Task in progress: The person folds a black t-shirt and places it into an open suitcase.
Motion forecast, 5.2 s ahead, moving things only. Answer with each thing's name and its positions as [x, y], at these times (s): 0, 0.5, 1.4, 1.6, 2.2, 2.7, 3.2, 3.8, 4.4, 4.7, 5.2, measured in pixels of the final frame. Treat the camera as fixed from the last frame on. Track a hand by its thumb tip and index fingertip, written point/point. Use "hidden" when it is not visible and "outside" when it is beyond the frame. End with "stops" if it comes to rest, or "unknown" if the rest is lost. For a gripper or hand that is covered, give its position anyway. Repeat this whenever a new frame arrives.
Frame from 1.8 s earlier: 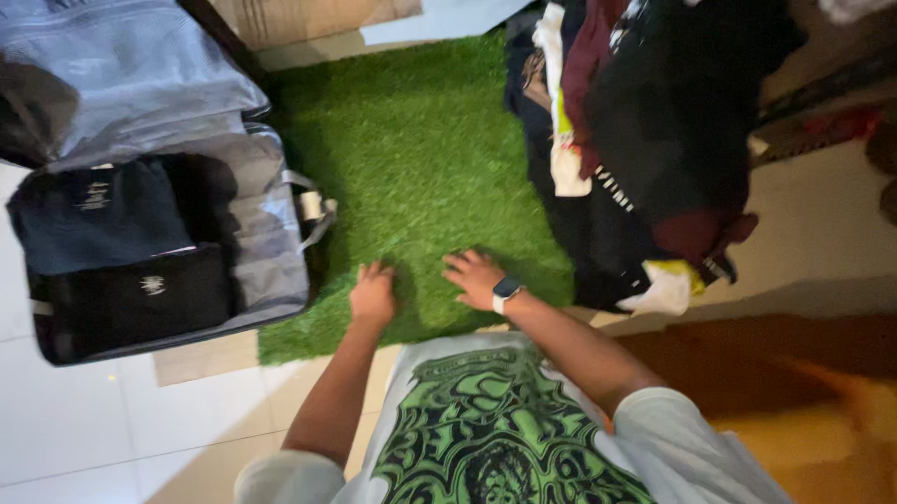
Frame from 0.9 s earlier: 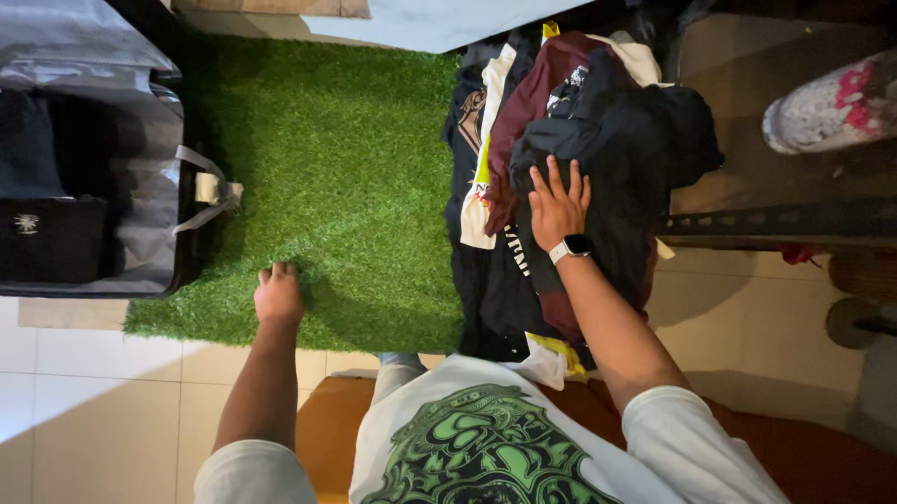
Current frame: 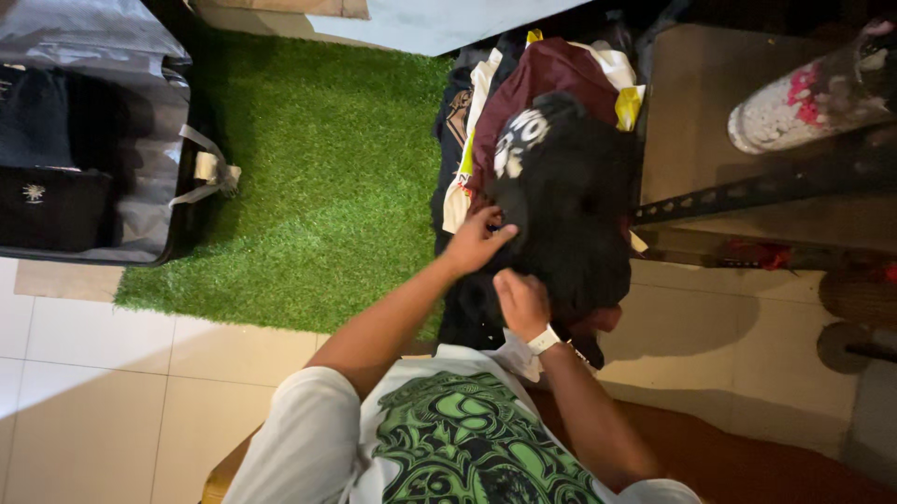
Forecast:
black t-shirt with white print: [544, 196] [517, 243] [425, 202] [410, 200] [260, 204] [328, 217] [326, 221] [369, 248] [322, 263] [325, 269] [334, 296]
plain black garment: [589, 231] [604, 246] [564, 168] [563, 178] [592, 122] [567, 140] stops
left hand: [512, 233]/[498, 213] [447, 253]/[447, 243] [295, 207]/[287, 201] [261, 194]/[250, 183] [203, 202]/[180, 195] [406, 285]/[395, 266] [406, 282]/[393, 266] [448, 318]/[451, 291] [333, 299]/[349, 293] [348, 340]/[352, 325] [333, 321]/[352, 324]
right hand: [497, 280]/[500, 284] [559, 262]/[576, 240] [561, 197]/[588, 160] [550, 213]/[572, 179] [628, 125]/[667, 75] [469, 260]/[459, 230] [459, 285]/[451, 251] [467, 279]/[458, 263] [361, 365]/[356, 356] [396, 305]/[393, 304] [387, 294]/[384, 280]

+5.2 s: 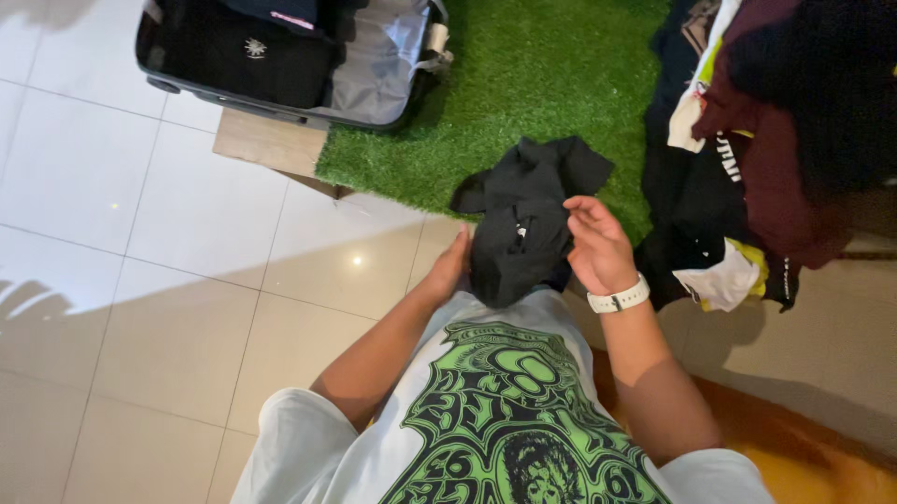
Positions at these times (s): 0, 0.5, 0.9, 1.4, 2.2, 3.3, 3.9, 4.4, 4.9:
black t-shirt with white print: [524, 217] [556, 229] [544, 205] [525, 174] [507, 182] [526, 169] [501, 207] [503, 224] [529, 192]
left hand: [477, 241]/[489, 248] [512, 235]/[527, 205] [516, 196]/[524, 175] [472, 113]/[463, 98] [400, 138]/[403, 124] [430, 130]/[416, 139] [466, 207]/[462, 203] [415, 188]/[411, 191] [426, 152]/[423, 146]
right hand: [571, 223]/[569, 207] [625, 217]/[626, 207] [573, 251]/[594, 215] [633, 202]/[635, 172] [613, 202]/[618, 202] [658, 159]/[660, 154] [528, 240]/[529, 235] [601, 214]/[603, 208] [665, 193]/[673, 188]

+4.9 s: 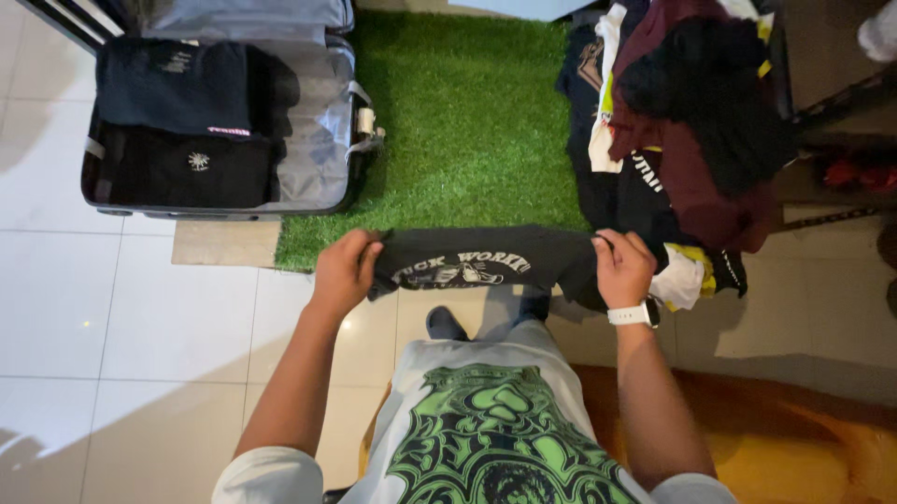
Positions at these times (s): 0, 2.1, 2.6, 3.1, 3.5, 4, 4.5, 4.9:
black t-shirt with white print: [479, 262] [515, 131] [508, 143] [526, 151] [530, 149] [533, 146] [530, 145] [525, 144]
left hand: [379, 244]/[376, 239] [397, 210]/[402, 210] [393, 216]/[393, 221] [400, 201]/[406, 211] stops
right hand: [599, 241]/[604, 236] outside [399, 16]/[396, 15] [419, 93]/[413, 85] [414, 84]/[412, 84] [407, 84]/[408, 81] stops

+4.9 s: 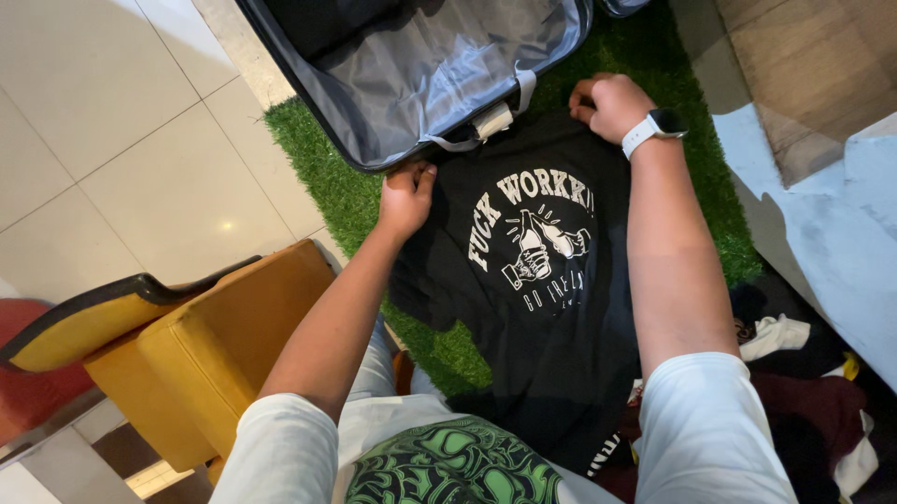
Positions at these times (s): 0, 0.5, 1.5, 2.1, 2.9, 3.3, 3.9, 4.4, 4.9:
black t-shirt with white print: [541, 280] [544, 280] [534, 263] [546, 323] [569, 333] [582, 406] [594, 402] [630, 388] [653, 406]
left hand: [431, 170]/[427, 172] [430, 169]/[426, 169] [428, 158]/[421, 150] [409, 311]/[391, 308] [410, 327]/[399, 331] [442, 406]/[438, 391] [509, 444]/[499, 414] [505, 400]/[498, 397] [538, 465]/[535, 450]
right hand: [575, 116]/[575, 107] [588, 113]/[586, 97] [582, 73]/[580, 52] [591, 347]/[599, 348] outside outside outside [770, 502]/outside outside

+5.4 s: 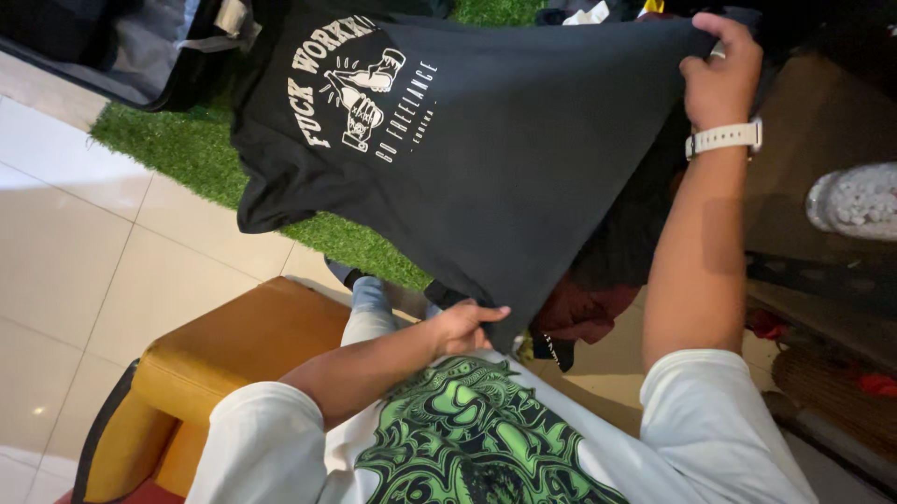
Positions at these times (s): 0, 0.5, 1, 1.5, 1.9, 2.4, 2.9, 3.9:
black t-shirt with white print: [448, 140] [454, 138] [417, 122] [406, 117] [392, 140] [357, 157] stops
left hand: [506, 308]/[514, 310] [535, 333]/[529, 352] [397, 237]/[400, 233] [233, 190]/[209, 183] [253, 218]/[245, 222] [233, 210]/[227, 206] [221, 163]/[214, 170] [191, 160]/[189, 161]
right hand: [686, 70]/[696, 26] [703, 60]/[700, 27] [479, 199]/[491, 155] [430, 223]/[439, 194] [304, 277]/[309, 267] [291, 206]/[294, 203] [255, 3]/outside outside

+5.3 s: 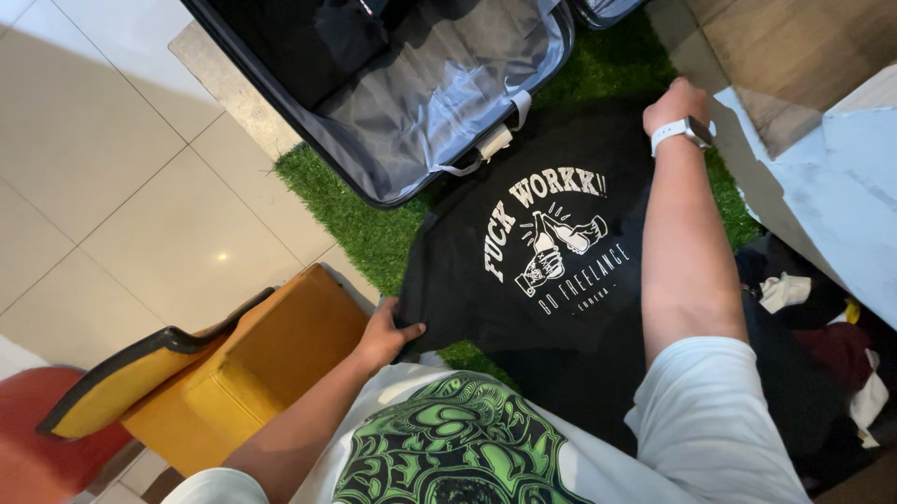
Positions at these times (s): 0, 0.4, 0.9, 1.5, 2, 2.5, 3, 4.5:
black t-shirt with white print: [589, 301] [592, 299] [603, 319] [573, 391] [562, 366] [564, 366] [569, 373] [618, 373]
left hand: [423, 325]/[412, 309] [417, 325]/[417, 311] [416, 347]/[417, 337] [402, 394]/[408, 385] [372, 362]/[369, 372] [382, 369]/[368, 373] [371, 355]/[354, 355] [501, 382]/[501, 368]
right hand: [663, 105]/[668, 94] [658, 108]/[676, 78] [491, 349]/[500, 338] [430, 408]/[446, 393] [418, 401]/[418, 391] [413, 372]/[411, 375] [416, 388]/[414, 393] [623, 419]/[649, 412]

